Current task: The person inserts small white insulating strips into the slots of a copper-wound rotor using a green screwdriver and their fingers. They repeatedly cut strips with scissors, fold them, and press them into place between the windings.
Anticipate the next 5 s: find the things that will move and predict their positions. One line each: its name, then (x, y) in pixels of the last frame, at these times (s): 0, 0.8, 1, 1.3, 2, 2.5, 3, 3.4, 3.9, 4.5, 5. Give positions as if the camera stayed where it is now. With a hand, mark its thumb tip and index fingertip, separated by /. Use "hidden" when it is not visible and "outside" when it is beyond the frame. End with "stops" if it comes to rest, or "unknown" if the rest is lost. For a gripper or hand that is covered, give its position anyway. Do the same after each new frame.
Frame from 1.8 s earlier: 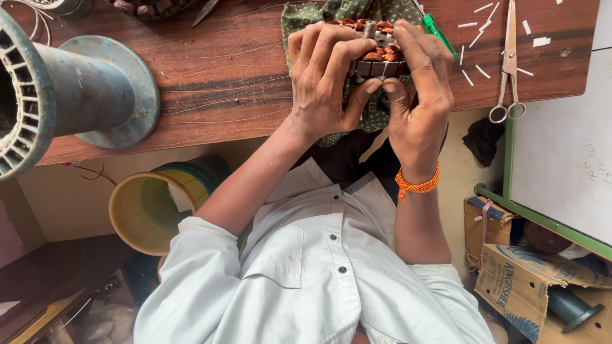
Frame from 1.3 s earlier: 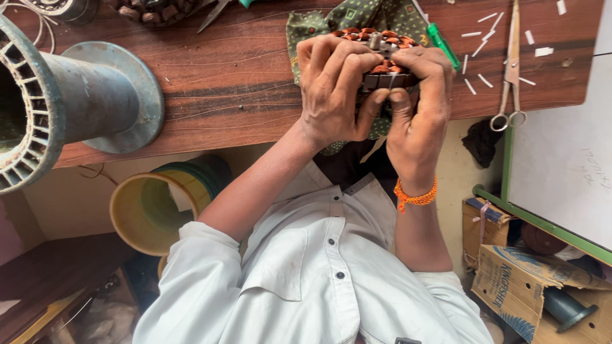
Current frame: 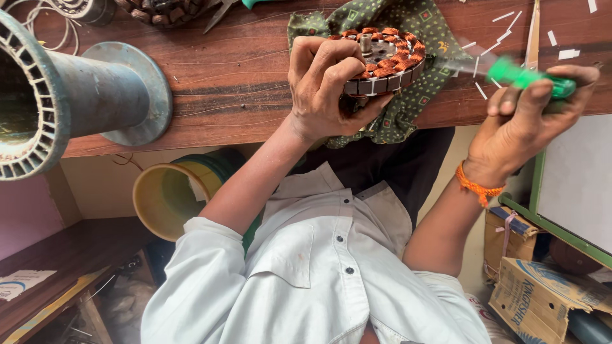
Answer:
copper-wound rotor: (378, 61) (372, 58) (369, 57) (363, 51) (365, 51) (368, 50) (364, 53) (371, 57) (383, 66) (394, 67) (391, 67)
green screwdriver: (512, 74) (514, 115) (499, 110) (471, 109) (435, 100) (444, 91) (438, 88) (484, 91) (476, 100) (474, 112) (474, 115)
left hand: (389, 86)/(360, 65) (400, 90)/(366, 64) (393, 87)/(355, 71) (392, 87)/(354, 76) (397, 84)/(383, 48) (393, 90)/(386, 47) (393, 92)/(384, 49) (392, 89)/(392, 47) (387, 88)/(398, 53) (414, 91)/(418, 58) (380, 94)/(397, 50)
right hand: (551, 93)/(555, 84) (498, 117)/outside (485, 118)/outside (464, 119)/(562, 74) (398, 92)/(427, 67) (401, 73)/(420, 64) (392, 72)/(406, 62) (430, 83)/(460, 66) (432, 87)/(460, 73) (436, 97)/(460, 89) (444, 100)/(464, 92)

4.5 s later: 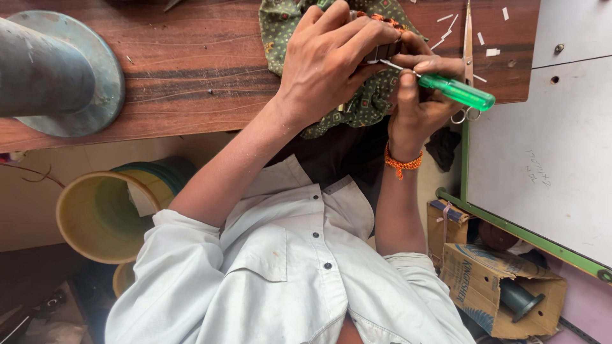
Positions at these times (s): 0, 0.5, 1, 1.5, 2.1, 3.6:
copper-wound rotor: (368, 43) (365, 43) (358, 42) (358, 43) (364, 43) (347, 43)
green screwdriver: (438, 83) (436, 88) (430, 89) (429, 94) (408, 119) (433, 19)
left hand: (384, 68)/(390, 33) (353, 73)/(374, 23) (330, 58)/(343, 32) (337, 67)/(351, 33) (348, 65)/(381, 34) (339, 66)/(344, 1)
right hand: (405, 72)/(423, 66) (410, 76)/(426, 70) (401, 81)/(419, 72) (399, 81)/(419, 75) (385, 86)/(399, 86) (418, 24)/(426, 18)

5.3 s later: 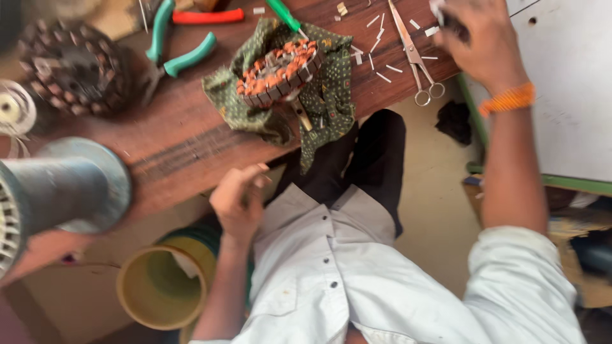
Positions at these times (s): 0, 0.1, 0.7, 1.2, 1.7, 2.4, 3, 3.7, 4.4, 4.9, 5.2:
metal scissors: (412, 54) (412, 54) (412, 54) (412, 54) (418, 89) (357, 172) (352, 163) (412, 145) (408, 150) (379, 140) (333, 168)
small white insulating paper piece: (437, 35) (437, 35) (410, 107) (391, 161) (363, 156) (350, 142) (339, 138) (337, 169) (337, 153) (338, 141) (318, 139)
left hand: (256, 174)/(261, 167) (280, 178)/(283, 172) (372, 209)/(375, 197) (379, 178)/(380, 157) (362, 159)/(362, 140) (346, 134)/(348, 132) (335, 130)/(336, 128) (336, 170)/(328, 143) (346, 168)/(348, 159) (328, 148)/(329, 133) (313, 133)/(314, 127)
right hand: (434, 32)/(442, 4) (437, 82)/(448, 41) (445, 54)/(450, 53) (393, 159)/(403, 161) (421, 108)/(445, 79) (358, 234)/(341, 199) (356, 227)/(347, 204) (347, 173)/(356, 150) (346, 157)/(357, 148) (339, 175)/(336, 153) (340, 235)/(316, 199)

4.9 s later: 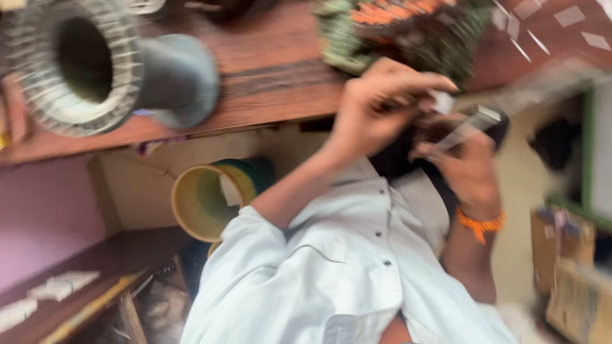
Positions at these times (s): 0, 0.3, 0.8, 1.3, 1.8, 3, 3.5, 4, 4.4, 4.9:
metal scissors: (488, 117) (423, 132) (420, 133) (414, 126) (547, 112) (421, 127) (541, 98) (579, 9) outside outside
small white insulating paper piece: (443, 101) (419, 95) (415, 90) (409, 88) (422, 110) (423, 89) (398, 79) (390, 119) (410, 107) (423, 114)
left hand: (425, 108)/(438, 89) (416, 87)/(418, 80) (413, 81)/(414, 80) (406, 75)/(406, 77) (420, 112)/(439, 66) (418, 81)/(421, 85) (383, 82)/(396, 68) (385, 117)/(387, 111) (399, 105)/(401, 100) (416, 111)/(419, 108)
right hand: (419, 146)/(425, 121) (398, 206)/(384, 163) (400, 206)/(391, 165) (405, 191)/(400, 176) (465, 144)/(477, 103) (400, 191)/(394, 164) (492, 147)/(489, 128) (589, 50)/(603, 11) (407, 104)/(416, 91) (425, 113)/(433, 108)

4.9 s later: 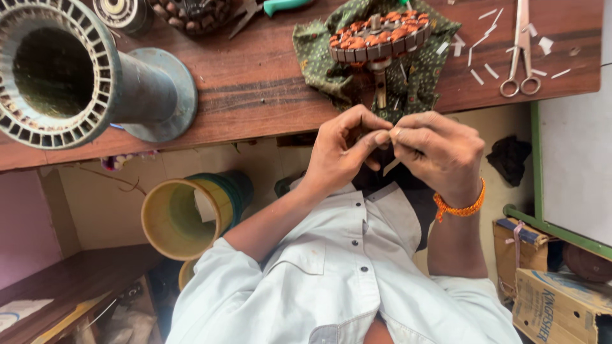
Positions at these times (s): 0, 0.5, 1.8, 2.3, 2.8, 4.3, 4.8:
copper-wound rotor: (379, 38) (379, 38) (379, 38) (379, 38) (379, 38) (396, 36) (384, 29)
small white insulating paper piece: (391, 136) (376, 120) (392, 130) (342, 148) (316, 165) (459, 123) (425, 82)
left hand: (385, 133)/(388, 129) (372, 121)/(366, 117) (382, 129)/(386, 124) (337, 143)/(330, 140) (319, 164)/(304, 158) (376, 87)/(389, 42) (372, 51)/outside
right hand: (393, 134)/(400, 131) (378, 118)/(385, 114) (382, 124)/(402, 119) (343, 150)/(353, 138) (317, 170)/(331, 164) (466, 123)/(460, 122) (432, 79)/(441, 75)

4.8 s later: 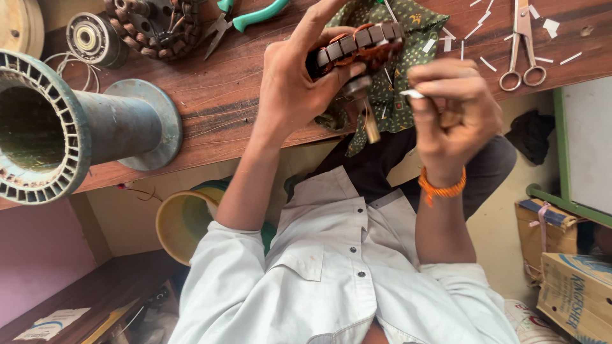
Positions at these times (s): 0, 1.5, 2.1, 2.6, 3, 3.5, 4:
copper-wound rotor: (354, 50) (365, 57) (363, 55) (364, 57) (371, 51) (378, 47) (379, 44)
small white insulating paper piece: (412, 94) (403, 63) (388, 59) (392, 59) (395, 60) (396, 57) (402, 51)
left hand: (351, 65)/(345, 3) (376, 69)/(391, 30) (382, 68)/(396, 25) (380, 68)/(384, 29) (386, 68)/(389, 29) (396, 67)/(379, 37) (399, 64)/(376, 42)
right hand: (418, 91)/(429, 84) (406, 61)/(416, 61) (403, 62)/(404, 58) (403, 58)/(410, 52) (410, 64)/(414, 55) (415, 63)/(403, 57) (414, 58)/(398, 50)

